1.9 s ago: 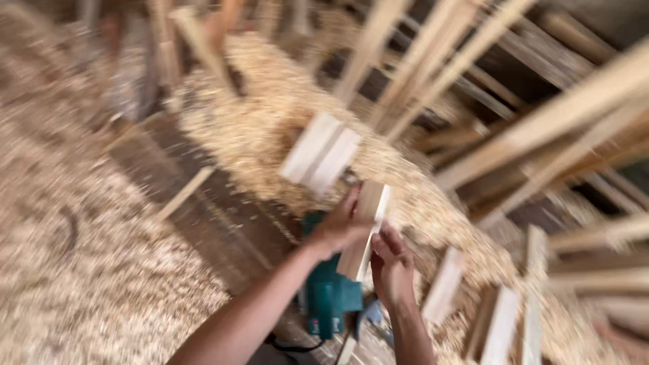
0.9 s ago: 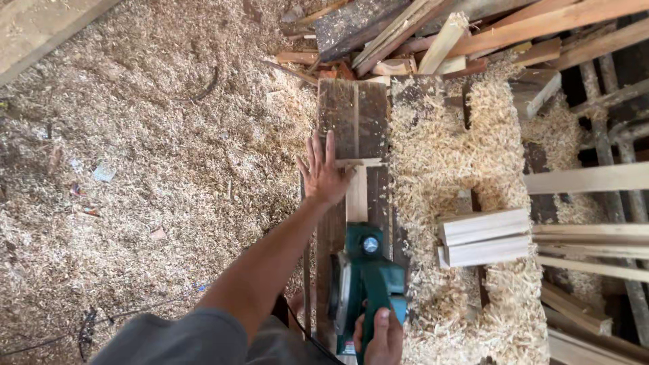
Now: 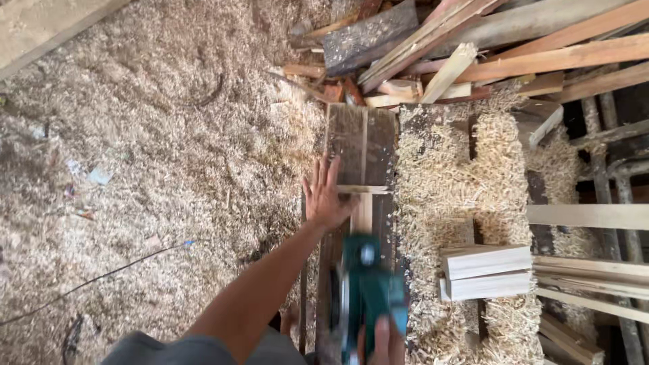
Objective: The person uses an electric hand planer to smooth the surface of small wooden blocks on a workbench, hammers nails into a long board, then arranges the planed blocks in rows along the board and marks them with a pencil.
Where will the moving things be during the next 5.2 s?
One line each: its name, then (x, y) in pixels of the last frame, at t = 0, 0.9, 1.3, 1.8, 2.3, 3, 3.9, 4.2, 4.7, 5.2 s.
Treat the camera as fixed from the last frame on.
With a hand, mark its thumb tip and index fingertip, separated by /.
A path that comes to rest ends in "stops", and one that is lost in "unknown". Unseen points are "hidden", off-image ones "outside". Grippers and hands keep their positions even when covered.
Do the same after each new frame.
teal electric hand planer: (367, 299) (391, 329) outside outside outside (402, 342) (361, 218) (359, 243) (359, 257) (370, 236)
small pale wooden block: (362, 215) (361, 217) (447, 291) (486, 318) (478, 312) stops
small pale wooden block: outside outside outside outside outside (355, 218) hidden hidden hidden hidden
left hand: (361, 197)/(335, 158) (375, 247)/(352, 200) (439, 306)/(451, 275) (465, 336)/(476, 308) outside (363, 230)/(345, 205) (315, 169)/(293, 144) (323, 168)/(303, 142) (337, 181)/(309, 146) (316, 189)/(299, 171)
right hand: (391, 313)/(374, 314) (403, 334)/(387, 326) outside outside outside (419, 363)/(402, 342) (382, 215)/(360, 227) (383, 244)/(361, 259) (383, 264)/(360, 269) (404, 234)/(375, 231)

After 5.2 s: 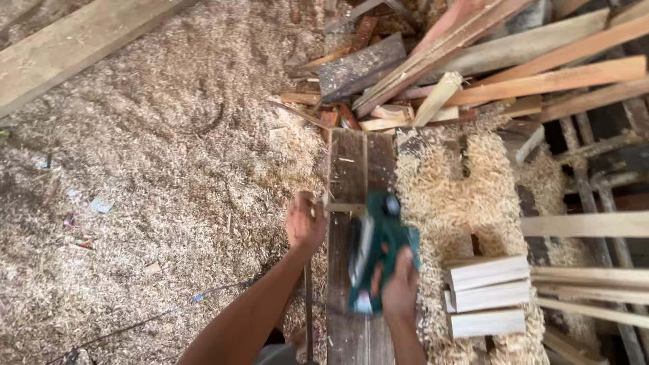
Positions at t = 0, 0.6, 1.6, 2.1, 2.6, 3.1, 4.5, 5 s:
teal electric hand planer: (380, 253) outside outside outside (403, 345) (375, 310) (371, 212) (404, 348)
small pale wooden block: hidden (425, 298) (485, 323) stops
small pale wooden block: outside outside outside (491, 350) (364, 236) (363, 229) hidden (377, 242)
left hand: (323, 211)/(306, 194) (445, 310)/(436, 276) outside (490, 348)/(486, 306) (376, 251)/(349, 221) (366, 204)/(339, 171) (318, 199)/(302, 183) (383, 244)/(365, 226)
right hand: (411, 251)/(383, 249) outside outside outside outside/(407, 358) (393, 318)/(370, 320) (396, 206)/(373, 217) (423, 362)/(400, 345)

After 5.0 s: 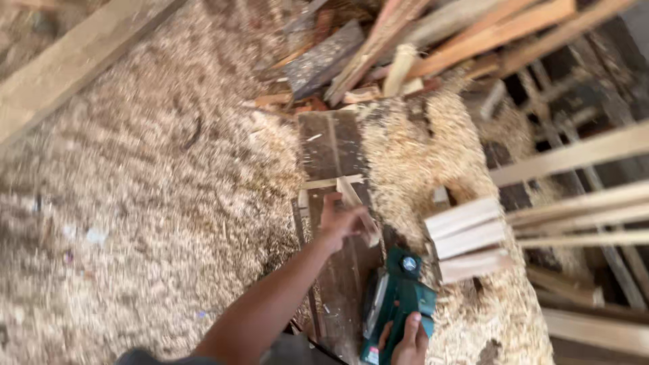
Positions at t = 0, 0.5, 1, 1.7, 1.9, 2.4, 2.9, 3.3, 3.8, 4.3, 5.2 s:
teal electric hand planer: (399, 304) (391, 322) (391, 322) (391, 322) (399, 322) (395, 296) (359, 270) (338, 177) (356, 261) (337, 178) (377, 309)
small pale wooden block: (357, 210) (436, 248) (477, 266) (464, 260) stops
small pale wooden block: outside outside outside (527, 350) (427, 253) (343, 207) (340, 200) (340, 200) (340, 200) (345, 212) (354, 238)
left hand: (362, 209)/(344, 198) (437, 243)/(450, 238) (482, 306)/(505, 280) (530, 352)/(527, 301) (442, 246)/(413, 203) (348, 205)/(325, 177) (330, 170)/(309, 144) (292, 158)/(272, 140) (332, 180)/(301, 144) (292, 167)/(271, 152) (352, 226)/(366, 224)
right hand: (419, 313)/(396, 304) (432, 329)/(430, 325) outside outside (394, 332)/(380, 331) (421, 305)/(398, 295) (383, 286)/(362, 287) (359, 165)/(342, 182) (379, 269)/(362, 273) (352, 166)/(336, 183) (371, 307)/(391, 309)

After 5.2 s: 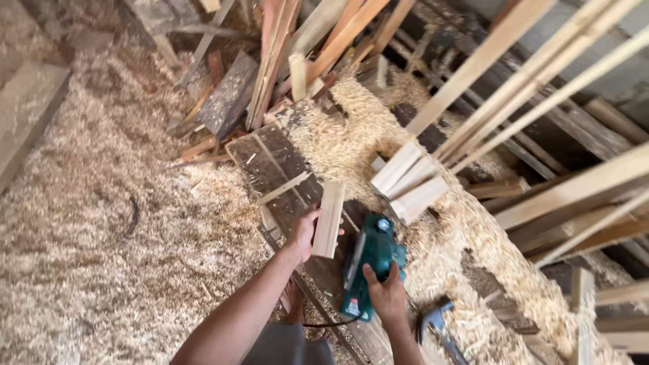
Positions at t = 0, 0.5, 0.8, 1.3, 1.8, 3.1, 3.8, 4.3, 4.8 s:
teal electric hand planer: (373, 266) (367, 274) (367, 274) (367, 274) (362, 272) (277, 130) (269, 130) stops
small pale wooden block: (329, 219) (403, 207) (401, 167) (399, 180) stops
black claw hammer: (442, 331) (442, 331) (442, 331) (442, 331) (442, 331) (442, 331) (442, 331) (442, 331) (433, 341)
left hand: (321, 208)/(332, 202) (404, 235)/(390, 203) (414, 199)/(413, 161) (419, 239)/(425, 221) (366, 238)/(359, 229) (268, 131)/(276, 107) (231, 357)/(242, 359) (369, 354)/(399, 364) (355, 308)/(359, 316)
right hand: (368, 266)/(385, 261) (414, 280)/(417, 274) (428, 291)/(429, 288) (398, 288)/(400, 291) (349, 267)/(348, 273) (263, 206)/(275, 204) outside outside (424, 364)/(450, 356)

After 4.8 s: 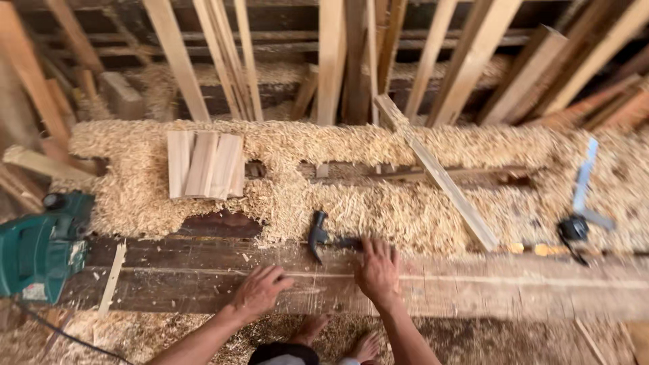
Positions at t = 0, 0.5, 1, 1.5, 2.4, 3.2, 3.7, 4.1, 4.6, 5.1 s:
black claw hammer: (343, 241) (460, 218) (530, 226) (527, 226) (527, 226) (526, 227) (533, 225) (533, 225) (538, 232) (558, 223)
long narrow wooden board: (436, 172) (436, 172) (436, 172) (435, 165) (403, 153) (403, 161) stops
left hand: (281, 281)/(291, 283) (372, 248)/(385, 243) (443, 238)/(459, 225) (433, 243)/(446, 218) (350, 231)/(322, 204) (506, 240)/(514, 224) (586, 244)/(583, 215) (568, 247)/(575, 224) (544, 239)/(539, 208) (553, 234)/(528, 206)
right hand: (355, 260)/(364, 236) (459, 240)/(467, 238) (504, 237)/(518, 225) (436, 190)/(437, 185) (430, 209)/(437, 203) (536, 244)/(539, 239) (601, 240)/(610, 221) (638, 223)/(643, 225) outside outside

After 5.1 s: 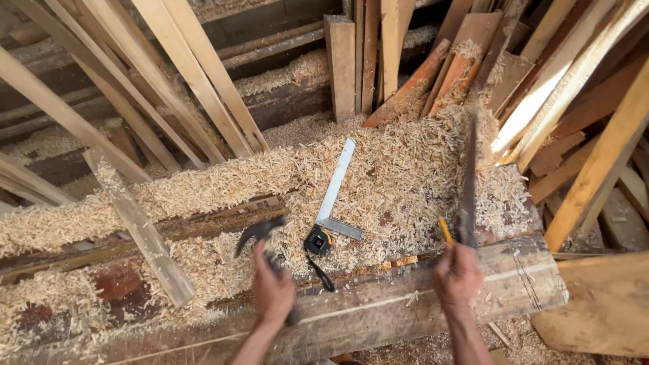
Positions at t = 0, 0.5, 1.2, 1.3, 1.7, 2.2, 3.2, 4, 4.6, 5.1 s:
black claw hammer: (272, 264) (364, 206) (358, 210) stops
yellow pencil: (446, 232) (428, 248) outside outside outside hidden hidden hidden hidden hidden
black-handled hand saw: (469, 193) (412, 172) stops
left hand: (285, 270)/(260, 244) (382, 233)/(370, 209) outside outside outside unknown
right hand: (450, 246)/(448, 247) (425, 264)/(420, 264) outside outside outside unknown

